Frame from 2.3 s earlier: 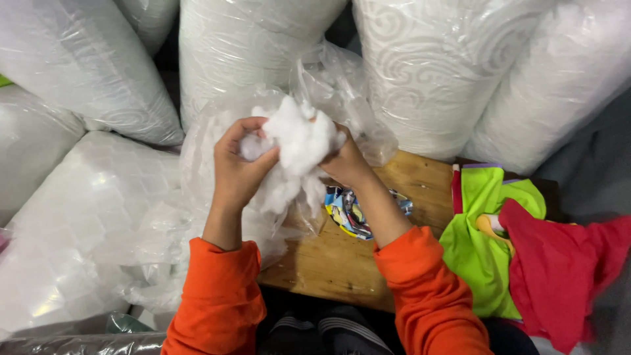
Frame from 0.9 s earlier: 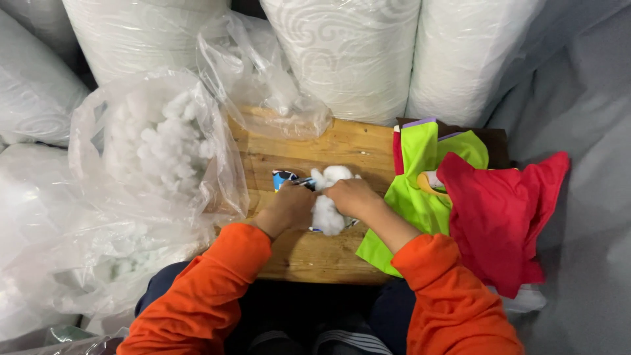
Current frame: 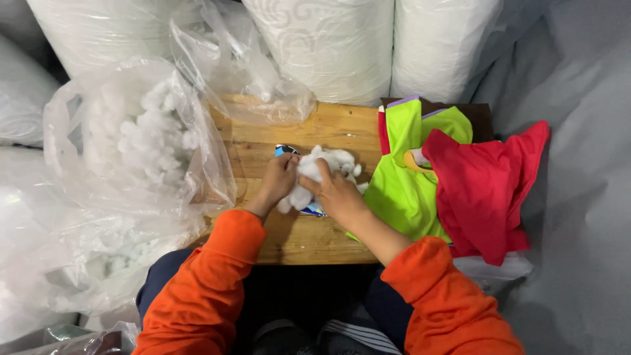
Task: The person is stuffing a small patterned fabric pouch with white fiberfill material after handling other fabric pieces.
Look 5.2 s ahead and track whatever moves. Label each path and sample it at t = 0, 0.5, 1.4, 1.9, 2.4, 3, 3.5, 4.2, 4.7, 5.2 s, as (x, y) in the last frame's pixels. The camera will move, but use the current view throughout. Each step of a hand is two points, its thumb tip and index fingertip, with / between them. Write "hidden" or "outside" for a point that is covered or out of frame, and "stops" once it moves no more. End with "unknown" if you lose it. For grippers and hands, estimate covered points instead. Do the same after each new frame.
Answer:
Mickey Mouse patterned fabric pouch: (306, 187) (305, 183) (304, 186) (303, 173) (286, 170) (283, 167) (293, 171) (314, 171) (309, 174) (302, 173)
clump of white fiberfill: (317, 177) (314, 178) (313, 179) (296, 192) (297, 183) (285, 192) (298, 173) (306, 168) (316, 173) (308, 178)
left hand: (296, 157)/(303, 157) (290, 181)/(292, 169) (282, 187)/(291, 175) (287, 198)/(284, 156) (285, 185)/(307, 165) (261, 193)/(272, 197) (276, 188)/(282, 177) (294, 201)/(297, 184) (284, 189)/(287, 179) (304, 201)/(302, 194)
right hand: (317, 189)/(301, 175) (320, 187)/(306, 183) (326, 158)/(319, 147) (292, 201)/(287, 170) (291, 180)/(294, 185) (286, 211)/(288, 206) (314, 162)/(315, 157) (302, 180)/(307, 183) (357, 192)/(346, 169) (323, 189)/(304, 186)

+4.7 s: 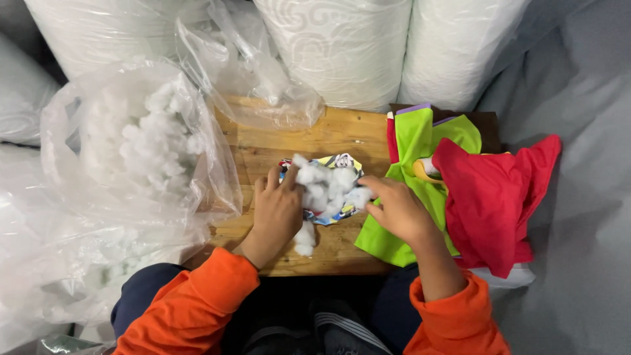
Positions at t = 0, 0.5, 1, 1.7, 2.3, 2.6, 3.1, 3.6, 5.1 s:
Mickey Mouse patterned fabric pouch: (321, 187) (312, 185) (307, 188) (310, 183) (305, 174) (306, 179) (301, 175) (305, 175) (300, 184)
clump of white fiberfill: (327, 185) (317, 189) (311, 181) (315, 185) (320, 168) (312, 171) (310, 165) (314, 171) (306, 178)
left hand: (293, 201)/(297, 191) (311, 210)/(309, 203) (296, 195)/(294, 198) (323, 211)/(313, 192) (317, 204)/(322, 194) (322, 219)/(311, 193) (293, 199)/(302, 186) (305, 216)/(299, 193) (298, 198)/(299, 197)
right hand: (369, 206)/(358, 183) (335, 203)/(316, 200) (321, 189)/(326, 191) (320, 234)/(326, 203) (325, 225)/(329, 198) (326, 222)/(313, 190) (320, 230)/(310, 191) (321, 222)/(315, 186) (297, 228)/(310, 201)

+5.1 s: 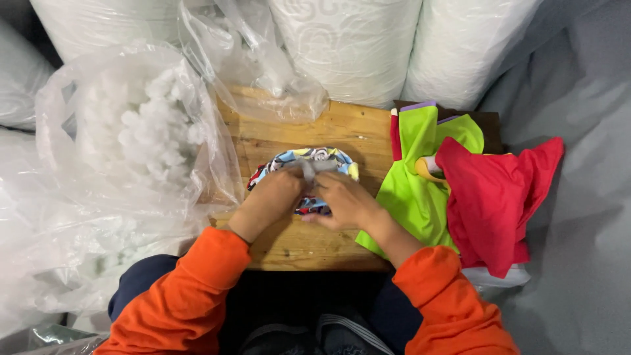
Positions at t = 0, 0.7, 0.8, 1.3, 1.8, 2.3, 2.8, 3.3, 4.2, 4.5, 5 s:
Mickey Mouse patterned fabric pouch: (306, 177) (304, 176) (311, 177) (314, 184) (315, 184) (309, 177) (309, 181) (312, 169) (309, 174) (307, 164) (299, 164)
clump of white fiberfill: (312, 172) (318, 172) (325, 172) (320, 179) (329, 178) (316, 175) (317, 177) (324, 167) (319, 167) (321, 158) (313, 157)
left hand: (302, 192)/(303, 191) (308, 189)/(304, 187) (317, 200)/(312, 193) (309, 204)/(302, 197) (313, 211)/(316, 194) (308, 209)/(294, 188) (314, 186)/(301, 171) (313, 186)/(310, 170) (305, 184)/(308, 189) (311, 171)/(315, 165) (301, 169)/(303, 168)
right hand: (302, 223)/(315, 196) (315, 223)/(326, 189) (323, 222)/(336, 187) (324, 218)/(338, 194) (354, 199)/(345, 189) (327, 209)/(326, 187) (314, 204)/(330, 203) (319, 200)/(334, 186) (313, 214)/(324, 196) (308, 208)/(318, 187) (313, 190)/(318, 176)

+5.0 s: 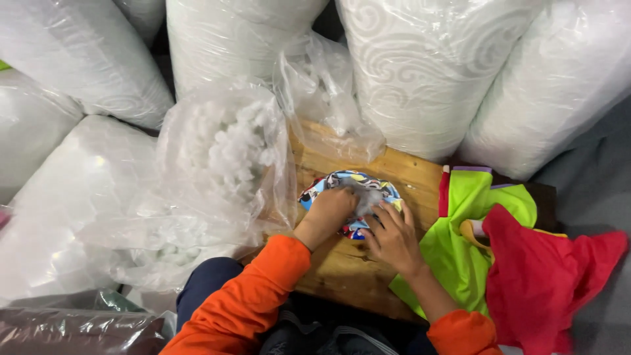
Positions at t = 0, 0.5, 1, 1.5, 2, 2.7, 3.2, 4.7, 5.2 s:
Mickey Mouse patterned fabric pouch: (351, 202) (343, 201) (343, 201) (343, 201) (343, 201) (352, 200) (372, 214) (369, 218) (366, 203)
clump of white fiberfill: (365, 199) (351, 195) (351, 195) (351, 195) hidden hidden hidden hidden hidden
clump of white fiberfill: hidden hidden (233, 113) (257, 112) (384, 177) (353, 207) (368, 208) (368, 205) (371, 198)
left hand: (350, 206)/(352, 204) (237, 126)/(237, 121) (237, 126)/(218, 114) (265, 122)/(252, 121) (378, 193)/(366, 158) (340, 213)/(338, 209) (366, 236)/(364, 193) (366, 220)/(349, 210) (349, 228)/(356, 199)
right hand: (360, 230)/(367, 217) (225, 169)/(239, 131) (240, 126)/(240, 131) (261, 146)/(268, 123) (386, 202)/(395, 192) (371, 212)/(363, 215) (395, 225)/(377, 208) (366, 217)/(376, 224) (385, 204)/(394, 209)

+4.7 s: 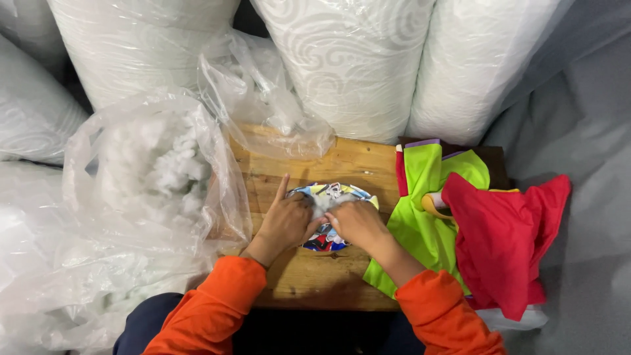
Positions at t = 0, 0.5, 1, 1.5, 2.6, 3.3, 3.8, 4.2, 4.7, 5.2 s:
Mickey Mouse patterned fabric pouch: (327, 217) (319, 203) (308, 207) (322, 209) (324, 212) (320, 208) (307, 200) (305, 205) (307, 205) (314, 210)
clump of white fiberfill: (325, 204) (325, 196) (315, 203) (324, 199) (321, 204) (321, 202) (321, 194) (313, 204) (316, 204) (311, 208)
left hand: (325, 220)/(307, 213) (308, 232)/(308, 200) (307, 216)/(318, 210) (316, 224)/(314, 211) (310, 240)/(306, 221) (310, 241)/(305, 231) (299, 226)/(303, 213) (287, 213)/(290, 207) (297, 237)/(298, 217) (291, 212)/(275, 202)
right hand: (326, 217)/(339, 222) (340, 199)/(351, 202) (307, 250)/(323, 227) (322, 243)/(332, 218) (328, 249)/(335, 222) (325, 255)/(327, 226) (342, 236)/(342, 200) (332, 236)/(338, 215) (334, 246)/(334, 213) (353, 194)/(347, 193)

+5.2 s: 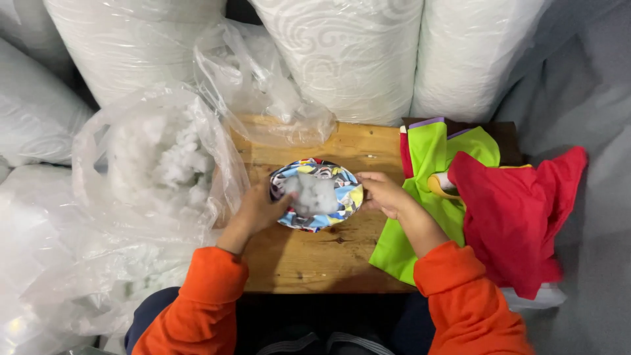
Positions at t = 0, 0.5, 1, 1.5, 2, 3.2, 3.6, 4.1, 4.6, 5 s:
Mickey Mouse patterned fabric pouch: (315, 195) (322, 182) (363, 178) (347, 209) (355, 182) (327, 188) (325, 187) (331, 192) (318, 191) (324, 191)
left hand: (293, 198)/(277, 189) (293, 177)/(295, 180) (349, 188)/(334, 177) (312, 191)/(316, 180) (306, 192)/(321, 170) (335, 252)/(343, 224) (328, 251)/(336, 226) (324, 259)/(327, 240) (305, 185)/(296, 154) (288, 171)/(287, 150)
right hand: (356, 178)/(350, 178) (355, 185)/(353, 176) (394, 175)/(396, 165) (399, 182)/(413, 189) (408, 181)/(384, 168) (289, 186)/(283, 155) (294, 164)/(289, 138) (330, 177)/(329, 152) (323, 165)/(333, 144) (292, 175)/(294, 155)

